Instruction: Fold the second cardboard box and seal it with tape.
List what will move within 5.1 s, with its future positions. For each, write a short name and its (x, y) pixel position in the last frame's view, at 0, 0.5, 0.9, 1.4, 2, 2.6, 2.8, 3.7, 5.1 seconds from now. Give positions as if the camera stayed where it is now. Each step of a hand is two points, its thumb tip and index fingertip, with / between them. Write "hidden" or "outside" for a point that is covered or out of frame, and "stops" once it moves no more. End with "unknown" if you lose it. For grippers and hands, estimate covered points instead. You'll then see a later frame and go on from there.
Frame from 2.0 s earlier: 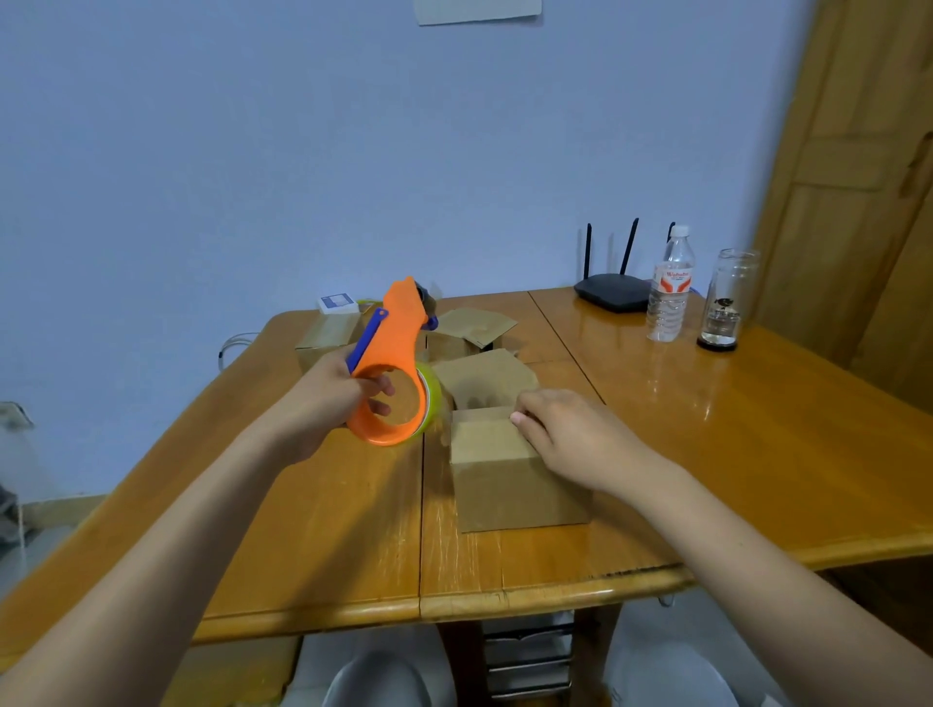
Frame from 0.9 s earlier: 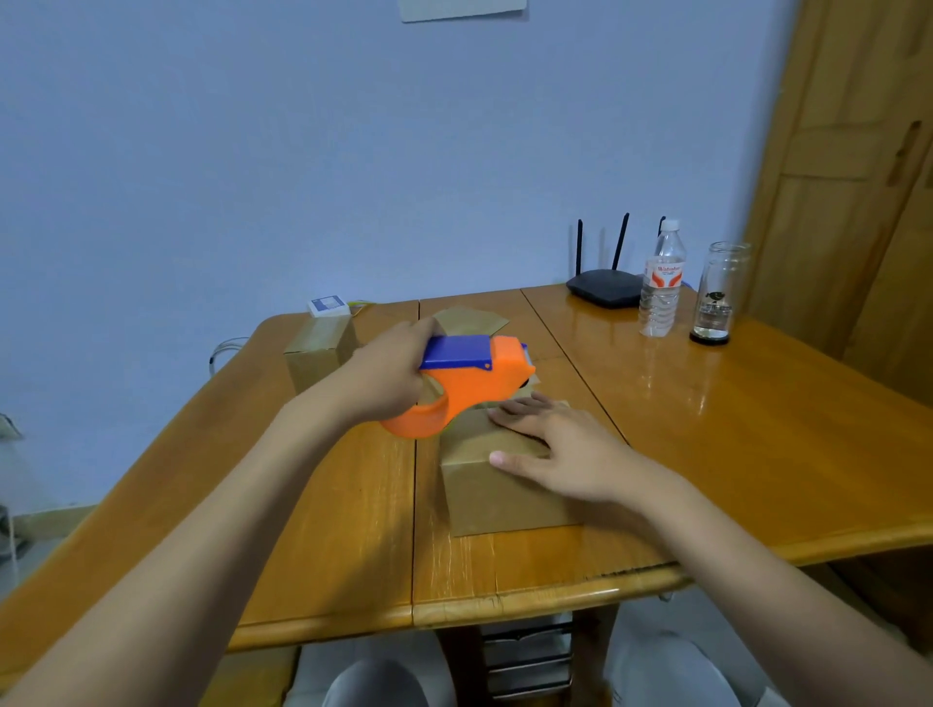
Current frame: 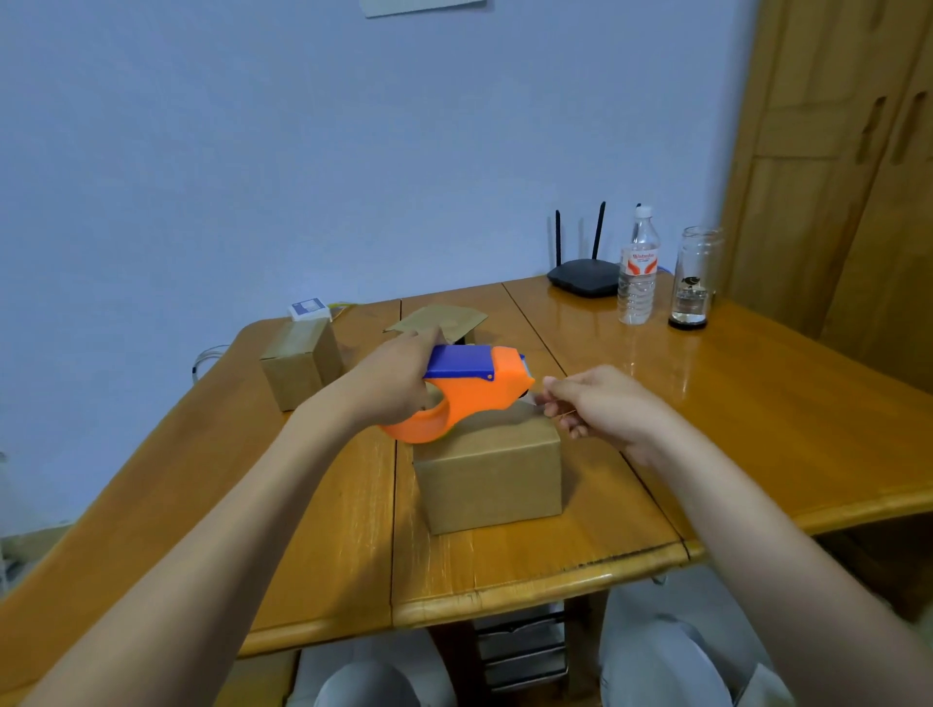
orange and blue tape dispenser: (456, 389) (455, 390) (457, 391) (467, 393) (442, 386) (460, 388) (458, 386) (463, 389) (391, 410)
left hand: (423, 383)/(445, 356) (421, 382)/(445, 353) (427, 387)/(445, 359) (426, 380)/(453, 357) (396, 374)/(426, 353) (414, 376)/(444, 353) (415, 376)/(446, 350) (420, 377)/(449, 354) (334, 388)/(374, 377)
right hand: (544, 378)/(534, 402) (510, 397)/(511, 405) (525, 402)/(526, 408) (552, 401)/(555, 408) (567, 413)/(568, 424) (565, 442)/(562, 453) (573, 432)/(563, 437) (551, 445)/(566, 443) (511, 476)/(515, 399)

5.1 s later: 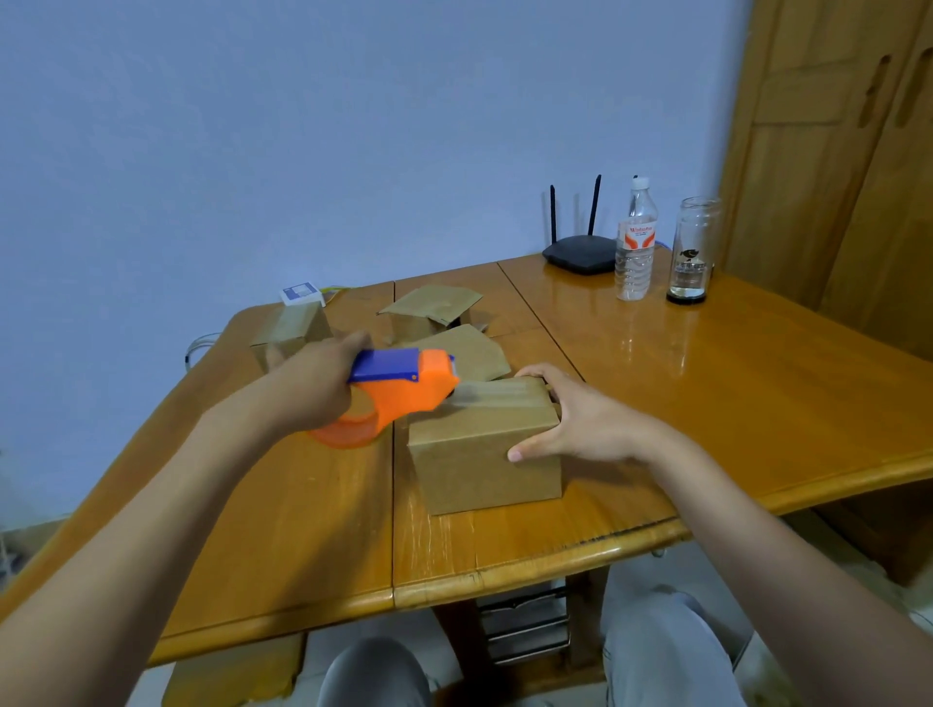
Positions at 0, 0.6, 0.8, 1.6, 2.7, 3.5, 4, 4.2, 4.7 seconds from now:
orange and blue tape dispenser: (385, 392) (389, 412) (386, 413) (337, 439) (300, 479) (341, 456) (347, 442) (366, 460) (322, 489)
small brown cardboard box: (485, 445) (475, 448) (474, 449) (470, 450) (467, 451) (470, 449) stops
left hand: (325, 372)/(367, 359) (339, 393)/(373, 383) (342, 396)/(372, 384) (291, 427)/(324, 414) (268, 472)/(295, 456) (317, 415)/(350, 411) (331, 391)/(361, 397) (356, 407)/(368, 415) (288, 479)/(301, 478)
right hand: (510, 456)/(512, 378) (445, 465)/(464, 377) (440, 460)/(462, 376) (427, 466)/(424, 398) (417, 460)/(398, 398) (413, 482)/(394, 435) (412, 480)/(390, 431) (410, 483)/(394, 435) (415, 492)/(401, 446)

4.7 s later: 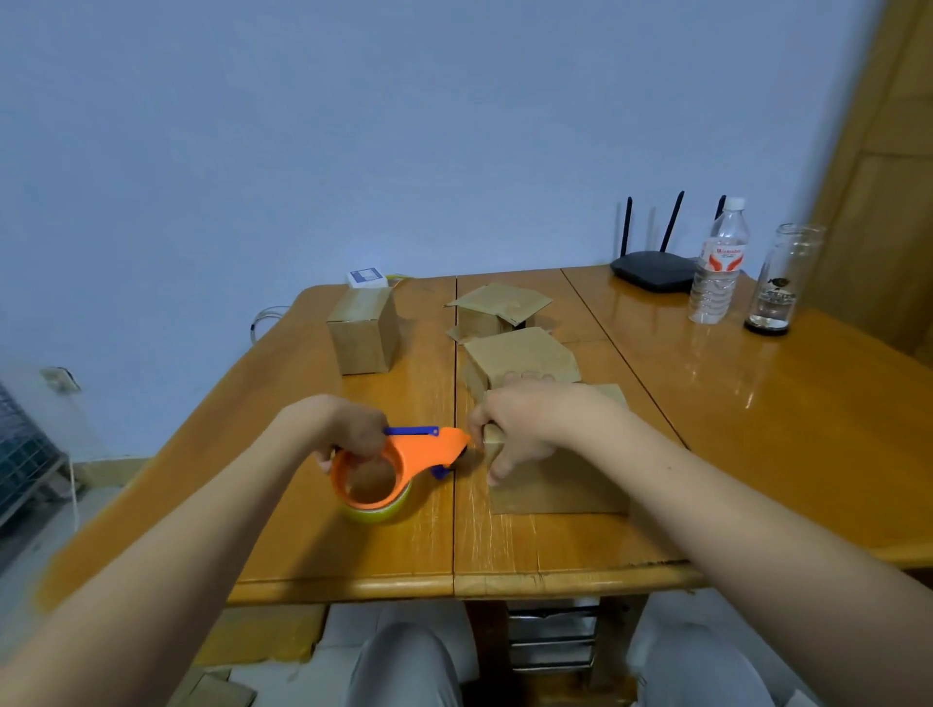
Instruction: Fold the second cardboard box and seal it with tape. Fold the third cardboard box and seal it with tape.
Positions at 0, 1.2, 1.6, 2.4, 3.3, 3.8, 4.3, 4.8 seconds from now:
small brown cardboard box: (557, 452) (411, 314) (416, 341) (401, 320) (410, 327) stops
small brown cardboard box: (519, 359) (519, 359) (519, 359) (519, 359) (536, 359) (578, 364) (570, 416) (572, 426)
left hand: (360, 453)/(369, 455) (423, 291)/(393, 266) (404, 342)/(407, 321) (381, 334)/(374, 308) (512, 327)/(484, 327) (570, 323)/(524, 300) (561, 373)/(520, 341) (529, 389)/(510, 375)
right hand: (486, 486)/(472, 439) (408, 333)/(463, 258) (425, 360)/(428, 312) (415, 331)/(396, 300) (547, 336)/(584, 349) (549, 402)/(624, 339) (543, 403)/(574, 354) (561, 429)/(546, 364)

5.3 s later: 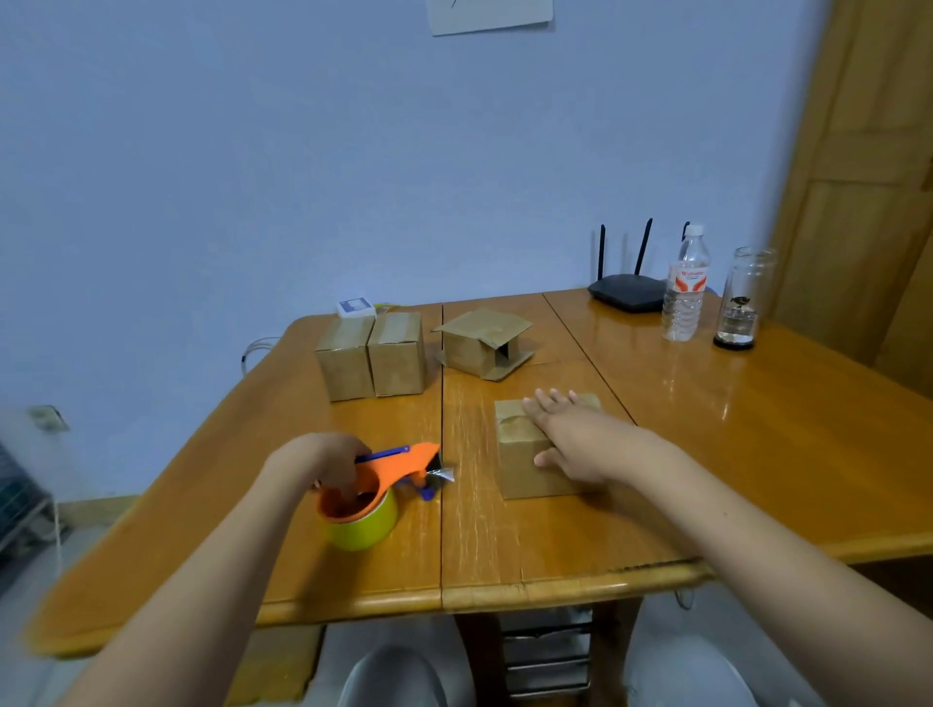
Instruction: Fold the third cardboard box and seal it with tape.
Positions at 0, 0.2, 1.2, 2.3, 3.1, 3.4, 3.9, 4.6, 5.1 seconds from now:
orange and blue tape dispenser: (376, 491) (379, 488) (529, 376) (536, 381) (534, 383) (544, 388) stops
small brown cardboard box: (548, 446) (548, 448) (553, 465) stops
left hand: (350, 495)/(366, 461) (368, 487)/(375, 469) (490, 381)/(506, 348) (494, 381)/(513, 346) (497, 383)/(516, 348) (500, 379)/(523, 348) (502, 384)/(532, 354) (505, 384)/(533, 348) (496, 386)/(525, 349)
right hand: (536, 453)/(524, 390) (534, 453)/(523, 390) (600, 347)/(584, 367) (597, 375)/(595, 365) (605, 380)/(600, 387) (605, 378)/(602, 385) (618, 385)/(616, 389) (638, 374)/(640, 378) (655, 376)/(657, 381)

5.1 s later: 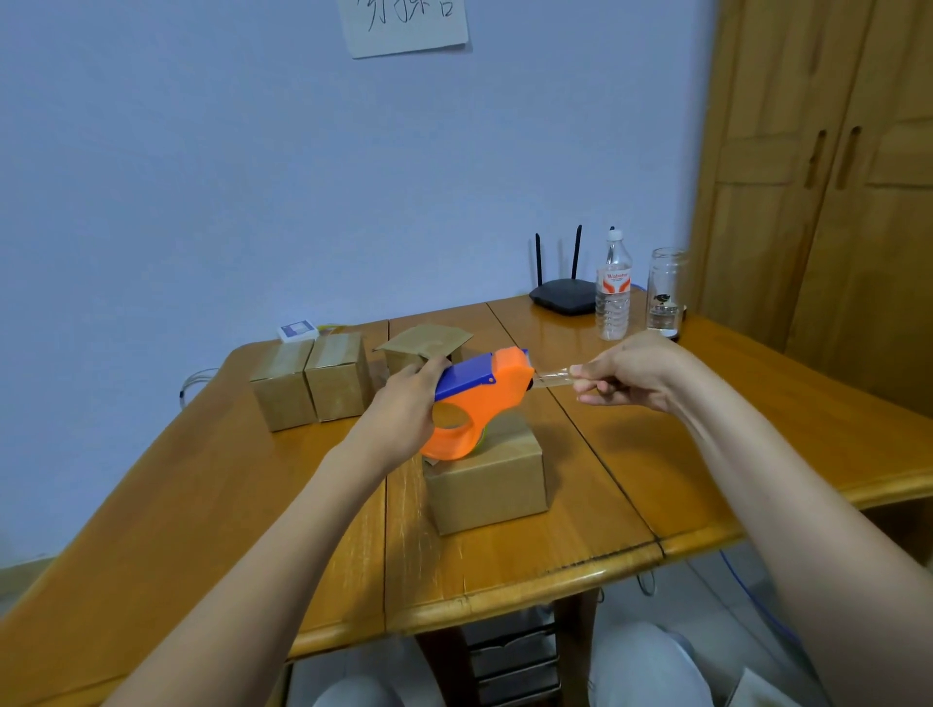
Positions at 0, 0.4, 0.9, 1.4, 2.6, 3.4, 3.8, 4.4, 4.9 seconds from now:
orange and blue tape dispenser: (472, 402) (461, 399) (456, 398) (468, 403) (478, 408) (478, 408) (454, 414) (419, 439) (423, 443)
left hand: (427, 402)/(453, 363) (426, 399)/(444, 364) (415, 401)/(437, 363) (420, 399)/(447, 363) (434, 397)/(461, 362) (437, 395)/(462, 364) (403, 396)/(441, 369) (376, 424)/(402, 397) (384, 427)/(407, 394)
right hand: (573, 378)/(576, 382) (581, 367)/(586, 373) (563, 404)/(562, 408) (547, 439)/(544, 439) (549, 455)/(547, 447) (487, 459)/(516, 398) (492, 481)/(507, 412) (490, 483)/(506, 416) (466, 475)/(484, 414)

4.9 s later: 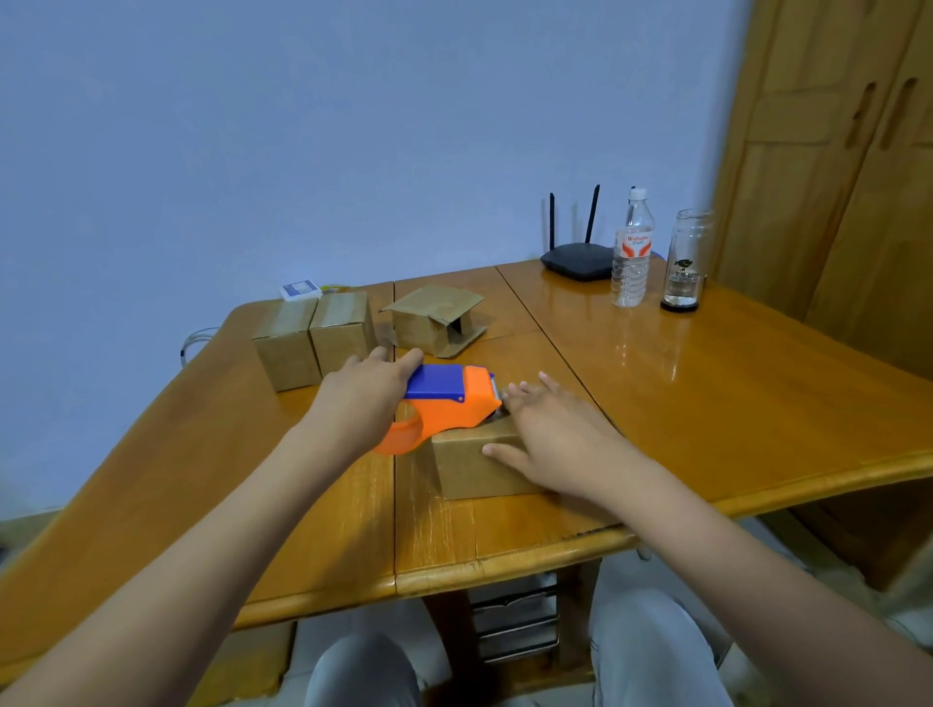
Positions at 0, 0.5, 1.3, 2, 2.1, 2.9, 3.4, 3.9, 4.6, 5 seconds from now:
orange and blue tape dispenser: (436, 405) (427, 408) (388, 425) (356, 438) (356, 437) (358, 446) (349, 440) (347, 458) (381, 445) (367, 452)
left hand: (395, 388)/(419, 355) (385, 385)/(411, 364) (347, 418)/(372, 387) (326, 433)/(339, 410) (319, 438)/(335, 416) (327, 447)/(337, 426) (316, 437)/(325, 414) (326, 451)/(339, 416) (363, 411)/(386, 389) (340, 418)/(359, 411)
right hand: (482, 440)/(500, 377) (472, 447)/(493, 375) (426, 456)/(452, 381) (427, 450)/(448, 380) (425, 451)/(439, 380) (413, 459)/(419, 391) (413, 456)/(417, 388) (427, 476)/(402, 398) (434, 478)/(423, 443) (440, 484)/(423, 439)

